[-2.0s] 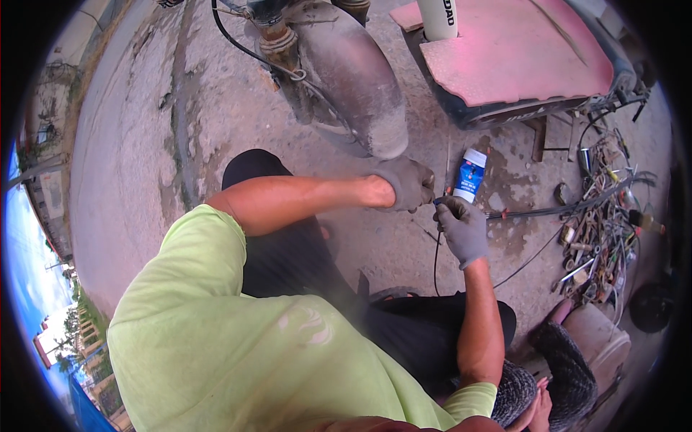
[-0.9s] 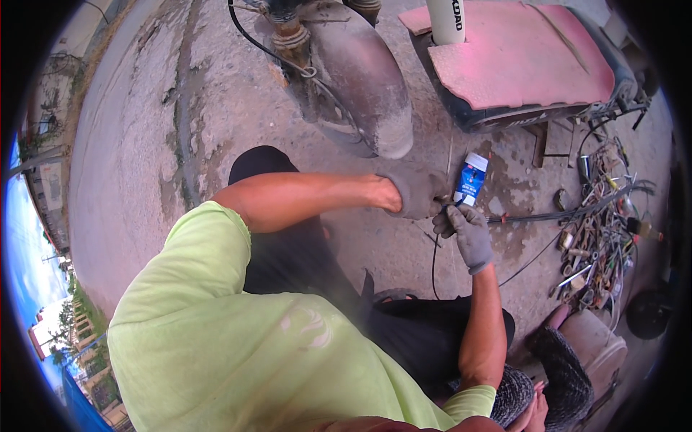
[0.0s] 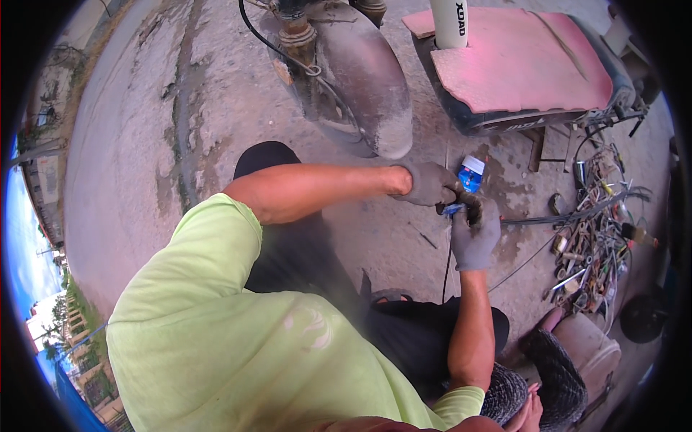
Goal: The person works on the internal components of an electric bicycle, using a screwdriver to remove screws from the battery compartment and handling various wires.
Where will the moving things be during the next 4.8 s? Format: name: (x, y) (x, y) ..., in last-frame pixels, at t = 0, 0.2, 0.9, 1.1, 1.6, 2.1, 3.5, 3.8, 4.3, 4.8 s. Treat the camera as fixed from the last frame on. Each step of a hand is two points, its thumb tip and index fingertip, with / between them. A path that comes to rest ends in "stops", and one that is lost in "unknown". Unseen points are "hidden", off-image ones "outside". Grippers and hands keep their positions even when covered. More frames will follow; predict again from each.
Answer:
black brake cable with bare wire end: (451, 235) (450, 236) (435, 236) (437, 237) (444, 238) (439, 234) (448, 233) (448, 235) (442, 236) (439, 237)
left hand: (453, 201)/(457, 196) (454, 203)/(460, 198) (449, 202)/(451, 197) (451, 203)/(453, 198) (441, 207)/(447, 203) (414, 191)/(411, 185) (439, 198)/(433, 204) (442, 197)/(440, 205) (430, 193)/(429, 203) (461, 206)/(459, 210)
right hand: (463, 209)/(465, 201) (468, 206)/(473, 198) (469, 204)/(466, 204) (463, 212)/(463, 215) (451, 228)/(452, 236) (463, 230)/(462, 234) (484, 210)/(474, 217) (476, 211)/(467, 209) (445, 218)/(435, 217) (445, 214)/(438, 215)

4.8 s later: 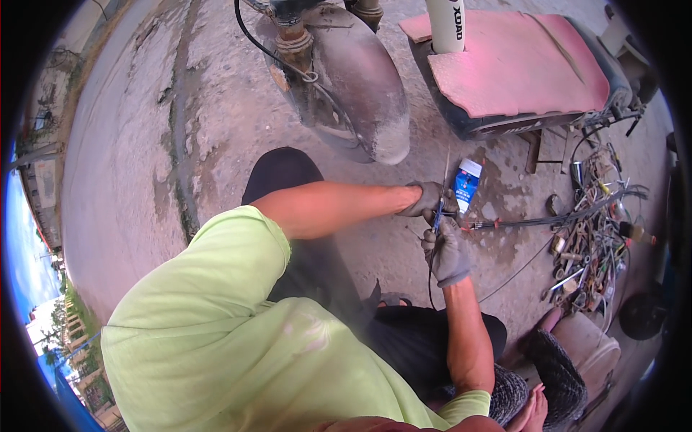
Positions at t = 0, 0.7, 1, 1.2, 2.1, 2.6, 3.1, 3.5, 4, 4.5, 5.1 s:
black brake cable with bare wire end: (436, 240) (437, 240) (428, 238) (421, 240) (450, 241) (440, 241) (433, 240) (432, 233) (434, 238) (447, 241) (441, 241)
blue plastic wrapping strip: (438, 218) (446, 215) (450, 210) (450, 212) (453, 221) (443, 221) (437, 217) (437, 212) (436, 216) (445, 216) (442, 216)
left hand: (457, 209)/(456, 213) (438, 204)/(423, 204) (455, 222)/(450, 200) (455, 222)/(452, 203) (448, 204)/(447, 198) (442, 207)/(444, 208) (447, 207)/(447, 216) (452, 206)/(455, 214) (452, 209)/(456, 218) (454, 205)/(460, 214) (445, 203)/(458, 205)
right hand: (441, 217)/(435, 218) (449, 221)/(450, 223) (442, 221)/(445, 225) (437, 222)/(438, 222) (457, 217)/(449, 216) (420, 224)/(417, 227) (415, 216)/(410, 221) (415, 211)/(405, 216) (414, 218)/(405, 222) (449, 215)/(440, 209) (457, 208)/(443, 205)

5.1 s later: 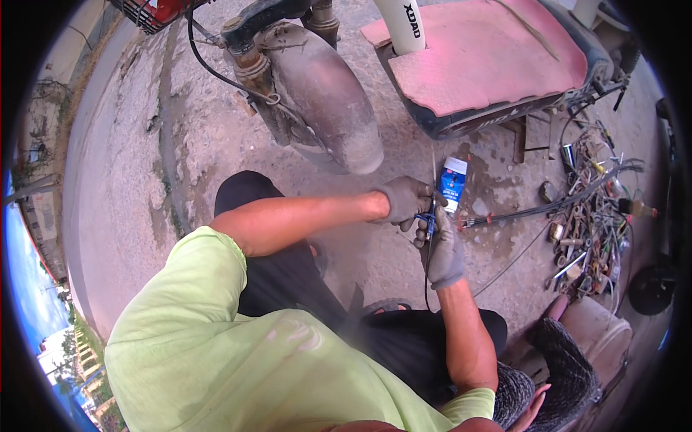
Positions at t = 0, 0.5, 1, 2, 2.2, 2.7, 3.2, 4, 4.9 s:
black brake cable with bare wire end: (429, 244) (428, 242) (428, 238) (417, 241) (424, 243) (434, 242) (446, 241) (415, 242) (405, 242)
blue plastic wrapping strip: (427, 219) (424, 216) (414, 208) (415, 219) (423, 216) (426, 207) (432, 199) (418, 223) (408, 224)
left hand: (429, 205)/(442, 206) (424, 198)/(433, 198) (423, 189)/(421, 204) (417, 207)/(419, 208) (420, 204)/(419, 203) (417, 203)/(415, 212) (422, 192)/(422, 203) (420, 192)/(426, 184) (437, 202)/(441, 195)
right hand: (442, 209)/(427, 207) (436, 209)/(425, 213) (434, 210)/(427, 211) (426, 211)/(414, 215) (435, 212)/(429, 214) (447, 207)/(443, 208) (450, 210)/(449, 198) (424, 206)/(429, 201) (421, 209)/(417, 197)

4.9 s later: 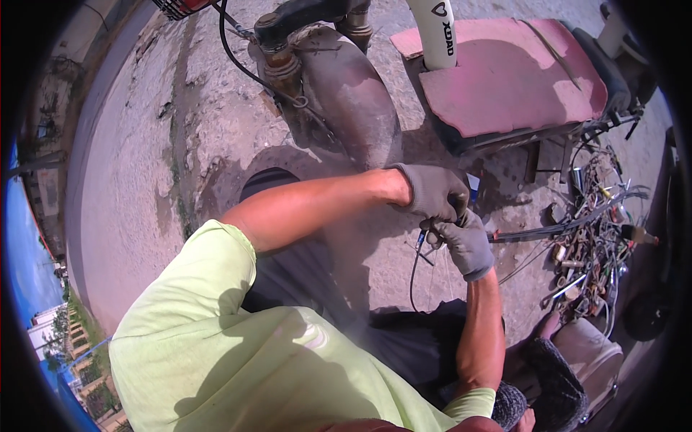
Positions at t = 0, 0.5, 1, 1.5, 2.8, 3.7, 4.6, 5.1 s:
black brake cable with bare wire end: (417, 255) (425, 258) (426, 258) (427, 258) (455, 260) (457, 259) (459, 258) (450, 259)
blue plastic wrapping strip: (422, 238) (442, 217) hidden hidden (465, 224) (473, 232) (472, 228) (463, 231)
left hand: (452, 220)/(456, 213) (437, 215)/(434, 204) (439, 219)/(435, 213) (438, 231)/(439, 222) (460, 217)/(472, 210) (463, 227)/(468, 221) (459, 223)/(463, 215) (451, 225)/(462, 217)
right hand: (436, 224)/(432, 212) (446, 222)/(443, 218) (444, 226)/(447, 223) (450, 227)/(453, 223) (464, 224)/(469, 220) (468, 226)/(476, 222) (466, 225)/(476, 224) (459, 229)/(470, 227)

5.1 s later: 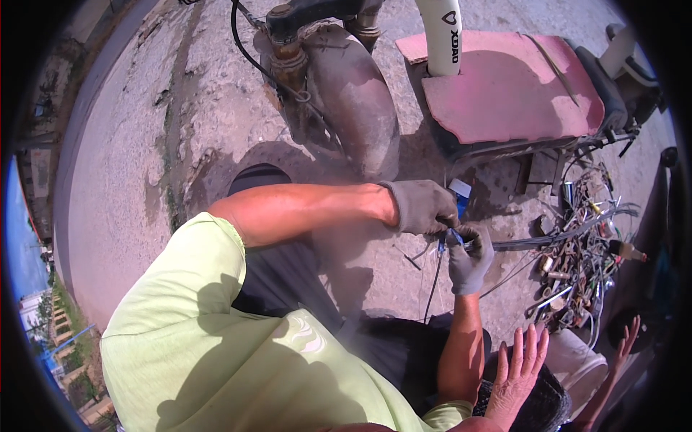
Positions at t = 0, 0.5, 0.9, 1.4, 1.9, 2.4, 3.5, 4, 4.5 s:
black brake cable with bare wire end: (439, 264) (431, 265) (425, 260) (439, 268) (432, 268) (437, 272) (428, 261) (434, 251) (430, 253)
blue plastic wrapping strip: (454, 237) (449, 236) (431, 236) (441, 239) (435, 243) (433, 240) hidden hidden hidden
left hand: (442, 230)/(453, 223) (440, 230)/(444, 222) (427, 226)/(431, 219) (412, 227)/(409, 220) (438, 237)/(421, 239) (418, 229)/(415, 225) unknown
right hand: (449, 235)/(461, 233) (446, 235)/(452, 232) (441, 239)/(438, 235) (455, 249)/(454, 250) (451, 241)/(446, 236) (432, 241)/(428, 238) (431, 208)/(433, 209) (440, 210)/(444, 207) (433, 207)/(437, 205)

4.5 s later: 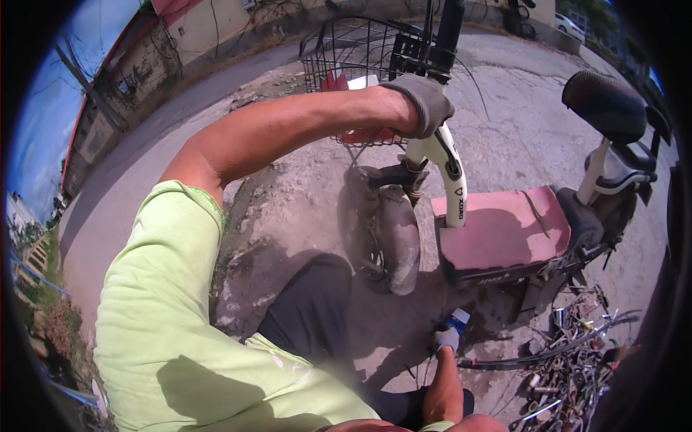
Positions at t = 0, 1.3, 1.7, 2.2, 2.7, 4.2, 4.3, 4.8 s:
black brake cable with bare wire end: (428, 365) (421, 367) (420, 361) (304, 200) hidden hidden hidden hidden
black handlebar control cable: (441, 135) (433, 133) (423, 125) (429, 65) (420, 59) (473, 104) (480, 108) (461, 111)
left hand: (431, 121)/(434, 117) (424, 125)/(424, 121) (414, 136)/(429, 127) (377, 13)/(374, 23) (356, 23)/(365, 26) (367, 17)/(367, 23) (374, 19)/(372, 24) (368, 16)/(369, 26)
right hand: (438, 330)/(442, 330) (438, 323)/(440, 323) (435, 326)/(440, 325) (517, 95)/(488, 97) (473, 72)/(470, 77) (474, 139)/(477, 140) (478, 136)/(478, 137) (446, 154)/(458, 144)

